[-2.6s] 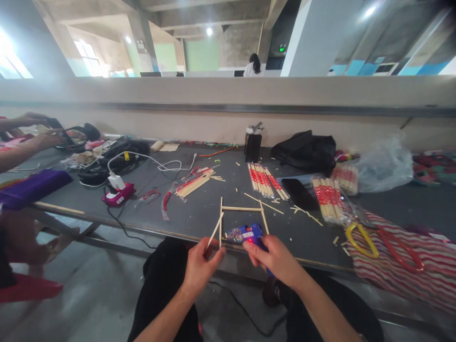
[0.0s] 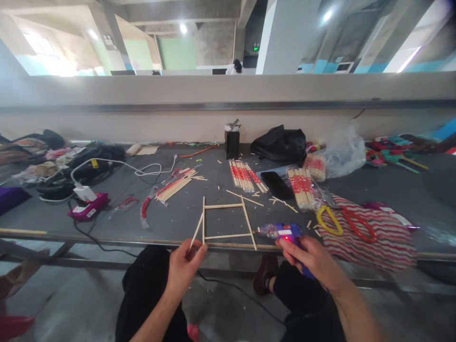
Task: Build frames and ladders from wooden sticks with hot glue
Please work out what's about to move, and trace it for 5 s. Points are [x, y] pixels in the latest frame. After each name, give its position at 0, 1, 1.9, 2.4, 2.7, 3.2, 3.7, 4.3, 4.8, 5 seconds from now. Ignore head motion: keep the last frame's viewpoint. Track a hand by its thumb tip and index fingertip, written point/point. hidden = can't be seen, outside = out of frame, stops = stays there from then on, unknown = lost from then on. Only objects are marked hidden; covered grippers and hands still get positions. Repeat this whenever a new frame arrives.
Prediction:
blue hot glue gun: [286, 233] [289, 231] [309, 228] [296, 230] [288, 225] stops
single wooden stick: [197, 230] [197, 230] [184, 226] [193, 220] [199, 216] [238, 228] [227, 229] [228, 234] stops
left hand: [206, 246]/[202, 252] [205, 246]/[201, 252] [182, 240]/[191, 238] unknown
right hand: [280, 239]/[293, 263] [283, 239]/[291, 260] [305, 238]/[292, 239] [287, 235]/[284, 243] [281, 229]/[292, 225] [266, 229]/[260, 220] [254, 230]/[247, 227] [253, 232]/[248, 230] [259, 232]/[255, 229] [258, 233]/[255, 231]

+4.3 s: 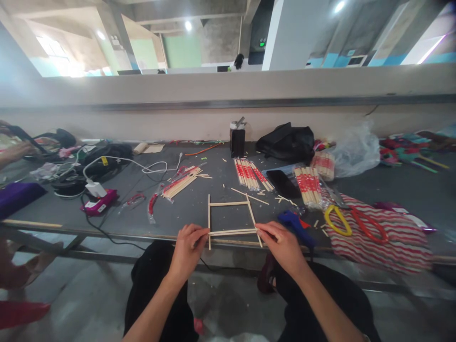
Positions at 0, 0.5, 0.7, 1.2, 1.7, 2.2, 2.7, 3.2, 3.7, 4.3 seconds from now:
left hand: [207, 235]/[212, 232] [208, 237]/[209, 238] [209, 236]/[209, 239] stops
right hand: [259, 230]/[253, 228] [264, 230]/[260, 226] [264, 231]/[261, 229] [262, 231]/[260, 234] [262, 229]/[260, 232] [257, 233]/[260, 231] [257, 231]/[258, 235] stops

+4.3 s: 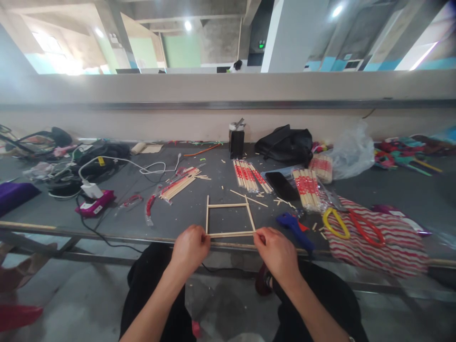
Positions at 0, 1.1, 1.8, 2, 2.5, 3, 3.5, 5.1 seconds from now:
left hand: [204, 236]/[204, 243] [207, 233]/[205, 237] [216, 234]/[216, 239] [215, 235]/[216, 237] [203, 237]/[211, 236] [206, 235]/[212, 238] [205, 236]/[212, 235] [217, 285]/[216, 295]
right hand: [259, 233]/[256, 239] [260, 230]/[257, 227] [250, 230]/[248, 235] [251, 229]/[248, 234] [230, 233]/[227, 234] [220, 233]/[221, 239] [220, 233]/[219, 238] unknown

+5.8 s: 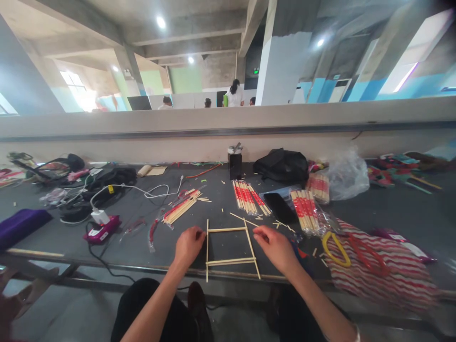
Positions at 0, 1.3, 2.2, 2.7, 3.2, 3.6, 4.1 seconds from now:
single wooden stick: [231, 259] [226, 251] hidden hidden hidden hidden hidden
wooden stick frame: [229, 246] [228, 237] [210, 228] [220, 213] [236, 233] [253, 260] [251, 272]
scissors with red and yellow handles: [346, 245] [346, 245] hidden hidden [346, 252] [285, 250] [278, 248]
left hand: [203, 233]/[203, 237] [203, 230]/[201, 232] [213, 235]/[222, 220] [216, 242]/[238, 235] [231, 273]/[250, 269] [271, 320]/[298, 318] [254, 270]/[250, 240]

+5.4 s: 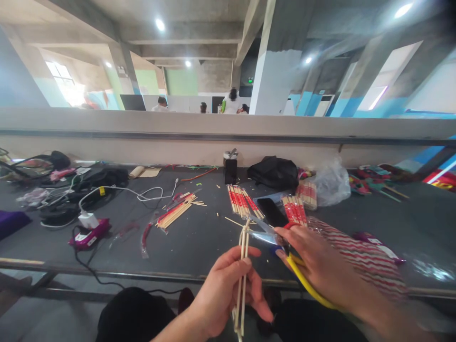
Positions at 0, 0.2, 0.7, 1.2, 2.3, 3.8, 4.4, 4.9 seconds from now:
scissors with red and yellow handles: [284, 247] [282, 247] [280, 246] [280, 244] [281, 246] [275, 245] [271, 244] [269, 241]
left hand: [250, 259]/[260, 254] [254, 265]/[265, 260] [255, 265]/[267, 261] [256, 264]/[268, 256] [259, 265]/[269, 256] [257, 264]/[264, 255] stops
right hand: [282, 252]/[272, 232] [281, 251]/[269, 234] [279, 251]/[269, 233] [280, 248]/[270, 232] [282, 251]/[270, 233] [280, 253]/[266, 234] [275, 245]/[261, 232] [274, 247]/[260, 232]

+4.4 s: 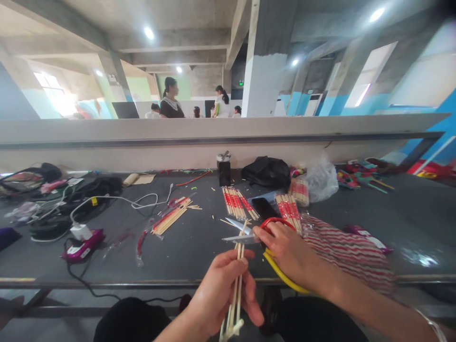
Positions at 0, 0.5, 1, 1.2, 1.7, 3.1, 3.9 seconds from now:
wooden stick frame: [236, 283] [237, 282] [236, 282] [236, 282] [234, 277] [228, 272] [228, 270]
scissors with red and yellow handles: [264, 243] [262, 240] [262, 241] [262, 241] [258, 237] [249, 235] [256, 232]
left hand: [247, 260]/[255, 252] [248, 261]/[256, 252] [247, 261]/[255, 253] [247, 260]/[255, 253] [244, 256]/[252, 249] [240, 246]/[244, 240] [240, 247]/[248, 242]
right hand: [268, 244]/[254, 232] [267, 246]/[254, 232] [267, 247]/[255, 233] [267, 248]/[254, 232] [262, 243]/[250, 228] [251, 235]/[238, 220] [260, 231]/[243, 217]

